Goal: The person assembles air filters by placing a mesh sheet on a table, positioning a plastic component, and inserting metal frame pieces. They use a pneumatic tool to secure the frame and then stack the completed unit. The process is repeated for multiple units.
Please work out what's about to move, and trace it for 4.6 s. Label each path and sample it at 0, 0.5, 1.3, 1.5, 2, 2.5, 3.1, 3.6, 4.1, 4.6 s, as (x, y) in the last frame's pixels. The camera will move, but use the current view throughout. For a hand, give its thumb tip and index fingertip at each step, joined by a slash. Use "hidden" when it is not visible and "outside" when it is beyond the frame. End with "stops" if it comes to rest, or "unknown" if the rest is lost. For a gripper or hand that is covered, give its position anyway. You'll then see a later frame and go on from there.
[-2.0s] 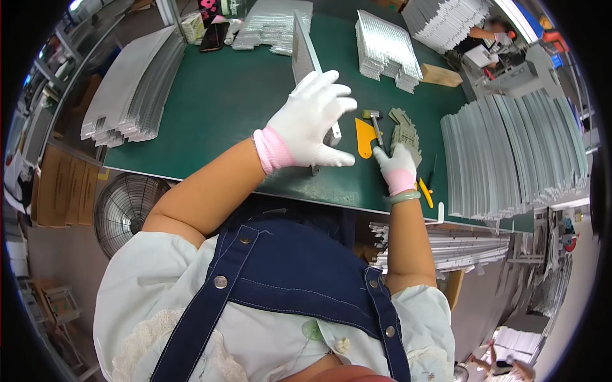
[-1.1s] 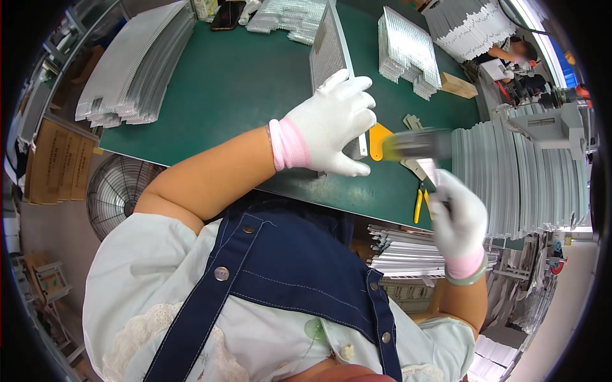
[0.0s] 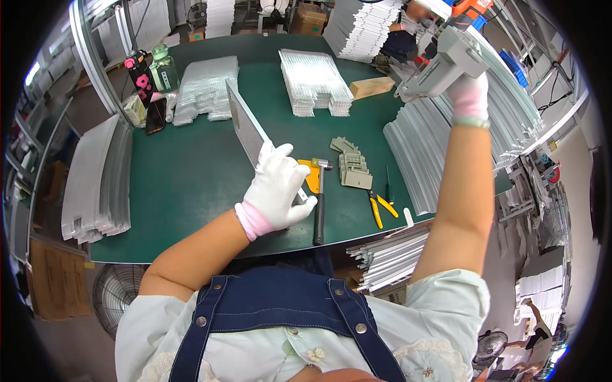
aluminum-framed mesh filter: (254, 138) (259, 142) (256, 140) (257, 140) (257, 140) (257, 141) (241, 175) (233, 214) (318, 267) (323, 254)
orange power screwdriver with gray feeder: (454, 53) (368, 105) (365, 118) (371, 127) (354, 97) (350, 104) (388, 119) (396, 146) (398, 164) (399, 226)
left hand: (308, 200)/(306, 174) (328, 201)/(323, 175) (330, 197)/(326, 174) (331, 197)/(322, 180) (328, 192)/(328, 168) (330, 191)/(325, 171) (304, 214)/(306, 200) (201, 164)/(190, 154) (287, 263)/(279, 255) (293, 249)/(284, 242)
right hand: (457, 48)/(460, 39) (462, 23)/(437, 3) (440, 79)/(440, 61) (445, 85)/(451, 63) (390, 61)/(384, 58) (388, 69)/(381, 67) (439, 65)/(432, 66) (453, 86)/(444, 85) (475, 112)/(469, 91) (529, 158)/(517, 117)

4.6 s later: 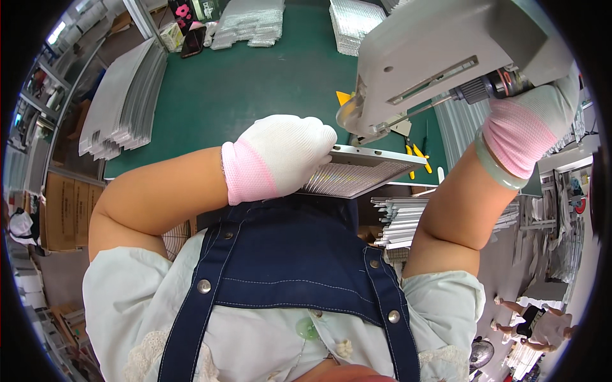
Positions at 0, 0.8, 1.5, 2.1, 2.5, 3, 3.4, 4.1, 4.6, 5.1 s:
aluminum-framed mesh filter: (351, 173) (350, 164) (351, 168) (335, 163) outside hidden (554, 61) hidden hidden hidden
orange power screwdriver with gray feeder: (459, 57) (453, 46) (397, 53) (421, 2) (493, 19) stops
fine notched metal mesh sheet: hidden hidden hidden hidden hidden hidden hidden (121, 91) (120, 92) (77, 69)
left hand: (319, 160)/(310, 151) (326, 145)/(323, 135) (340, 147)/(344, 137) (280, 146)/(296, 135) (296, 123)/(312, 64) (272, 138)/(281, 101) (230, 144)/(234, 113) (92, 114)/(81, 108) (97, 142)/(89, 131) (55, 105)/(70, 105)

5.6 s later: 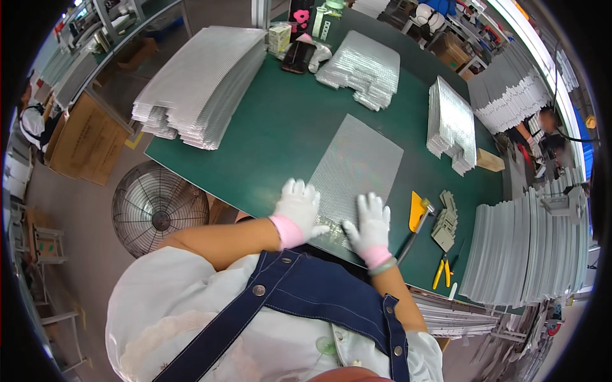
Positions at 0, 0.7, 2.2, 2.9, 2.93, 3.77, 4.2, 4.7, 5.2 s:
fine notched metal mesh sheet: (352, 181) (358, 166) (355, 155) stops
shiny notched metal mesh sheet: (363, 62) (363, 62) (363, 62) (361, 65) (359, 65) (376, 51) (373, 37) (384, 31) (362, 170)
left hand: (326, 226)/(316, 192) (330, 207)/(344, 179) (331, 212)/(346, 192) (331, 212)/(347, 192) (331, 211)/(346, 191) (365, 41)/(370, 33) (346, 32)/(349, 21) (333, 42)/(332, 18) (328, 183)/(320, 160)
right hand: (346, 223)/(363, 197) (346, 216)/(366, 189) (384, 63)/(402, 61) (391, 74)/(400, 79) (387, 76)/(399, 80) (384, 74)/(404, 79) (402, 64)/(401, 68) (429, 86)/(406, 76) (373, 220)/(398, 210)

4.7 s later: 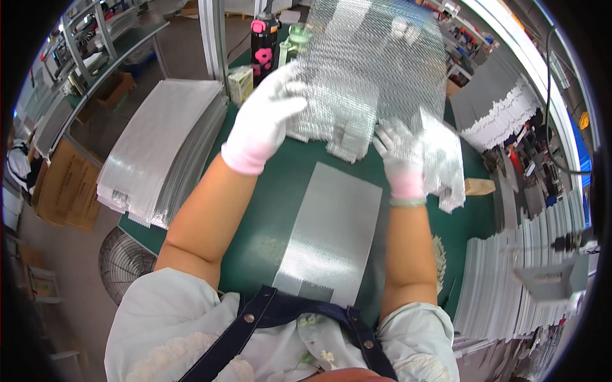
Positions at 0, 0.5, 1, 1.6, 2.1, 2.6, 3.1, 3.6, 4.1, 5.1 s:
shiny notched metal mesh sheet: (368, 72) (343, 238) (335, 239) (336, 236) (337, 235) (337, 235) (337, 235) hidden hidden hidden
coarse notched metal mesh sheet: hidden hidden (445, 161) (445, 161) (445, 161) (445, 148) (484, 124) (353, 190) (344, 236) (335, 241)
left hand: (302, 103)/(302, 66) (305, 261)/(296, 235) (304, 256)/(292, 232) (301, 257)/(289, 229) (299, 257)/(306, 241) (299, 257)/(301, 243) (301, 256)/(300, 245) (364, 231)/(371, 206) (315, 255)/(293, 220) (314, 252)/(292, 227)
right hand: (421, 133)/(394, 121) (356, 289)/(383, 274) (350, 285)/(375, 267) (349, 285)/(372, 268) (401, 229)/(412, 219) (432, 160)/(443, 165) (480, 151)/(484, 148) (325, 317)/(338, 292) (355, 279)/(382, 265) (348, 278)/(372, 264)

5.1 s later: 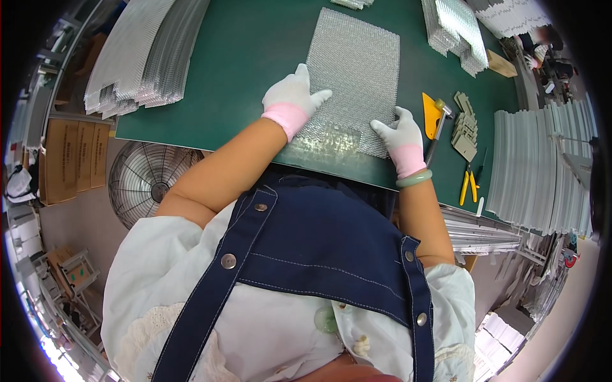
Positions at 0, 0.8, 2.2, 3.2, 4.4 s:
coarse notched metal mesh sheet: (351, 81) (352, 85) (330, 129) (333, 123) (330, 121)
gray-green plastic latch: hidden hidden (328, 199) (325, 179) (326, 175)
left hand: (329, 93)/(300, 74) (322, 152)/(316, 124) (295, 168)/(298, 174) (299, 160)/(304, 161) (304, 167)/(311, 168)
right hand: (373, 124)/(396, 112) (334, 164)/(365, 139) (332, 205)/(327, 194) (328, 191)/(323, 172) (328, 183)/(322, 170)

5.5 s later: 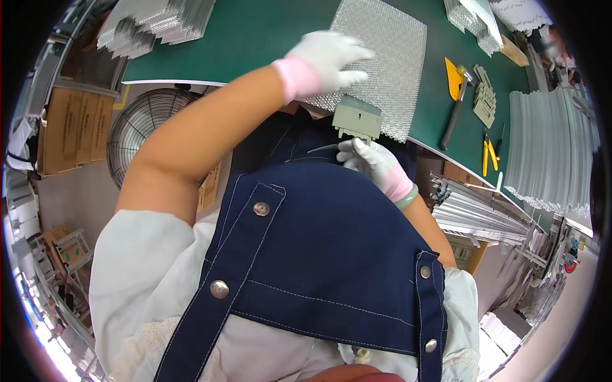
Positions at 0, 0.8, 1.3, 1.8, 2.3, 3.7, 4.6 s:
coarse notched metal mesh sheet: (375, 62) (376, 77) (375, 73) (378, 62) (382, 58) (381, 49) (381, 49)
gray-green plastic latch: (357, 121) (374, 139) (374, 131) (376, 127) (369, 109) (381, 98) (381, 98)
long aluminum frame strip: hidden hidden hidden hidden hidden (443, 186) (361, 150)
left hand: (364, 77)/(369, 56) (374, 118)/(387, 92) (374, 108)/(387, 84) (359, 27)/(344, 25) (347, 35)/(335, 10) (448, 201)/(455, 166) (274, 61)/(263, 31)
right hand: (359, 136)/(343, 147) (383, 135)/(363, 146) (378, 129)/(358, 133) (409, 83)/(425, 82) (403, 71)/(414, 75) (452, 185)/(421, 174) (444, 148)/(463, 121)

